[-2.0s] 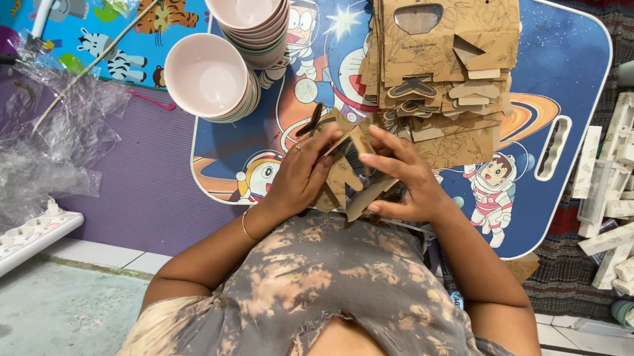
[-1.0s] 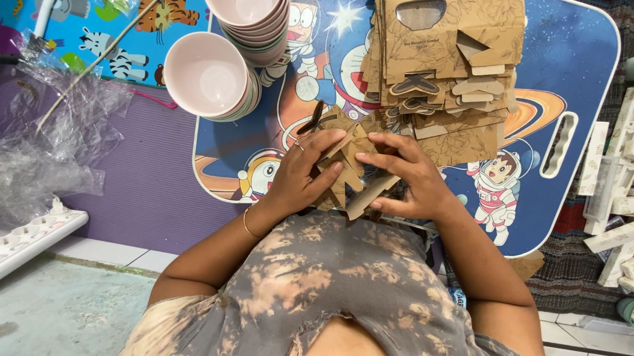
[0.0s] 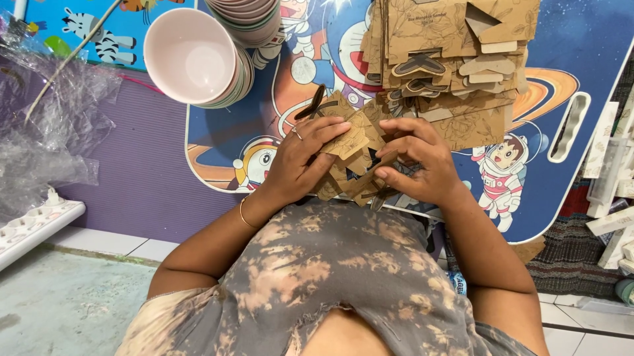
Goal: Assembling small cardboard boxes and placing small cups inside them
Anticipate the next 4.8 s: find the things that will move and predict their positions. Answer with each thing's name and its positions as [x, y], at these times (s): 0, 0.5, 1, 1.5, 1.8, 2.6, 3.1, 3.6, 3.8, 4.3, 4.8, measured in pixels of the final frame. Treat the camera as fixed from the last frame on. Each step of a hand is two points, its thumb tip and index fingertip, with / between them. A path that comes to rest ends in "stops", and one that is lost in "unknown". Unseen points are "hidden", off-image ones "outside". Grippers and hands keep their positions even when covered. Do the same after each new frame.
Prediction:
small brown cardboard box: [354, 150] [353, 149] [352, 150] [354, 153] [362, 152] [347, 145] [346, 153] [344, 152] [342, 143] [342, 138] [341, 144]
left hand: [332, 151]/[348, 123] [338, 154]/[349, 125] [329, 147]/[346, 120] [312, 139]/[329, 123] [348, 141]/[351, 135] [363, 148]/[328, 118] [306, 158]/[315, 108] [327, 150]/[295, 153] [317, 131]/[303, 132] [315, 128]/[303, 99] [327, 162]/[321, 119]
right hand: [377, 168]/[381, 151] [370, 177]/[387, 139] [357, 186]/[362, 161] [388, 184]/[378, 164] [382, 186]/[383, 138] [375, 153]/[375, 150] [395, 147]/[397, 136] [369, 162]/[391, 166] [370, 135]/[386, 147] [390, 150]/[397, 157] [358, 154]/[369, 139]

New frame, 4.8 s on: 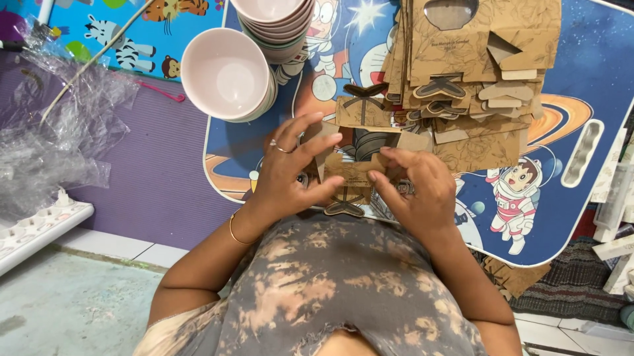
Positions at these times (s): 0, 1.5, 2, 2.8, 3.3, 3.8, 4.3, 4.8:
right hand: [374, 172]/[386, 158] [397, 283]/[352, 233] [304, 284]/[294, 226] [465, 142]/[471, 121] [429, 138]/[426, 130] [435, 137]/[429, 130] stops

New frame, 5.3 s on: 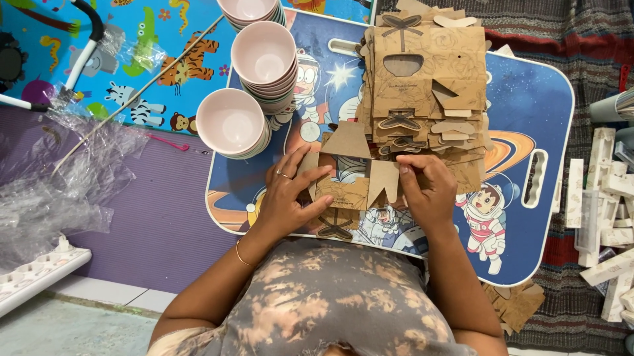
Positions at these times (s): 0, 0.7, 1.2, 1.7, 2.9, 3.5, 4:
left hand: [332, 200]/[331, 168] [333, 200]/[332, 168] [332, 200]/[331, 168] [332, 200]/[331, 168] [321, 195]/[308, 159] [335, 245]/[322, 170] [339, 236]/[335, 175]
right hand: [405, 163]/[400, 160] [405, 164]/[399, 160] [405, 164]/[399, 160] [405, 163]/[399, 160] [379, 189]/[381, 187] [359, 218]/[362, 217] [362, 225]/[364, 216]

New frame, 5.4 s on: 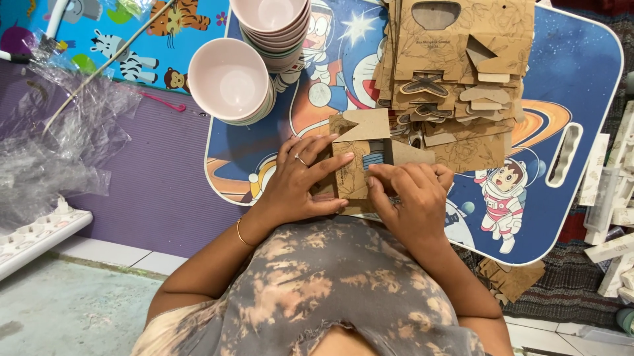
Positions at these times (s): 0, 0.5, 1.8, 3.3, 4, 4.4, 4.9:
right hand: [369, 175]/[373, 172] [384, 171]/[386, 164] [382, 161]/[384, 153] [361, 157]/[377, 155] [365, 159]/[376, 151] [370, 159]/[375, 148] [372, 163]/[376, 152]

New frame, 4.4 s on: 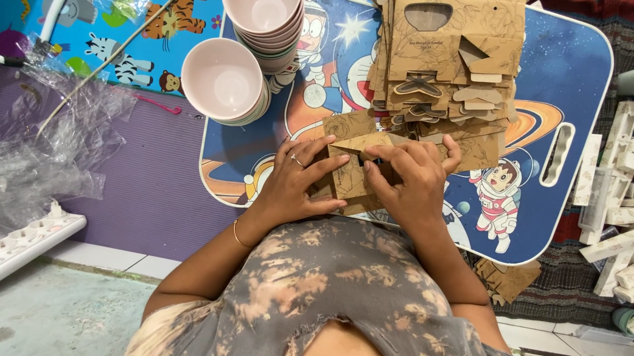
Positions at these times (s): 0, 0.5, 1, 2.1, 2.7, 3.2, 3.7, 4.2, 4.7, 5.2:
right hand: [365, 160]/[370, 149] [368, 164]/[371, 153] [380, 166]/[382, 156] [422, 163]/[438, 135] [386, 166]/[430, 132] [383, 167]/[395, 149] [379, 194]/[385, 153] [388, 179]/[386, 149] [369, 181]/[386, 143] [365, 179]/[387, 144]

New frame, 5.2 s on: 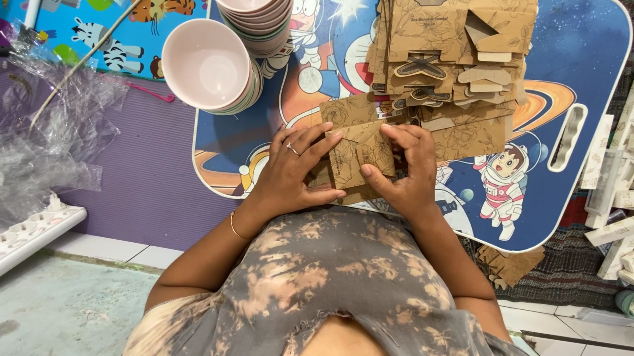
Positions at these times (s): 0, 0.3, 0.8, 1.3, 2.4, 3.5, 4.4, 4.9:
right hand: [365, 167]/[388, 129] [365, 164]/[387, 128] [370, 162]/[387, 128] [372, 162]/[388, 128] [382, 159]/[390, 127] [390, 164]/[381, 129] [386, 156]/[383, 126] [382, 157]/[387, 126]

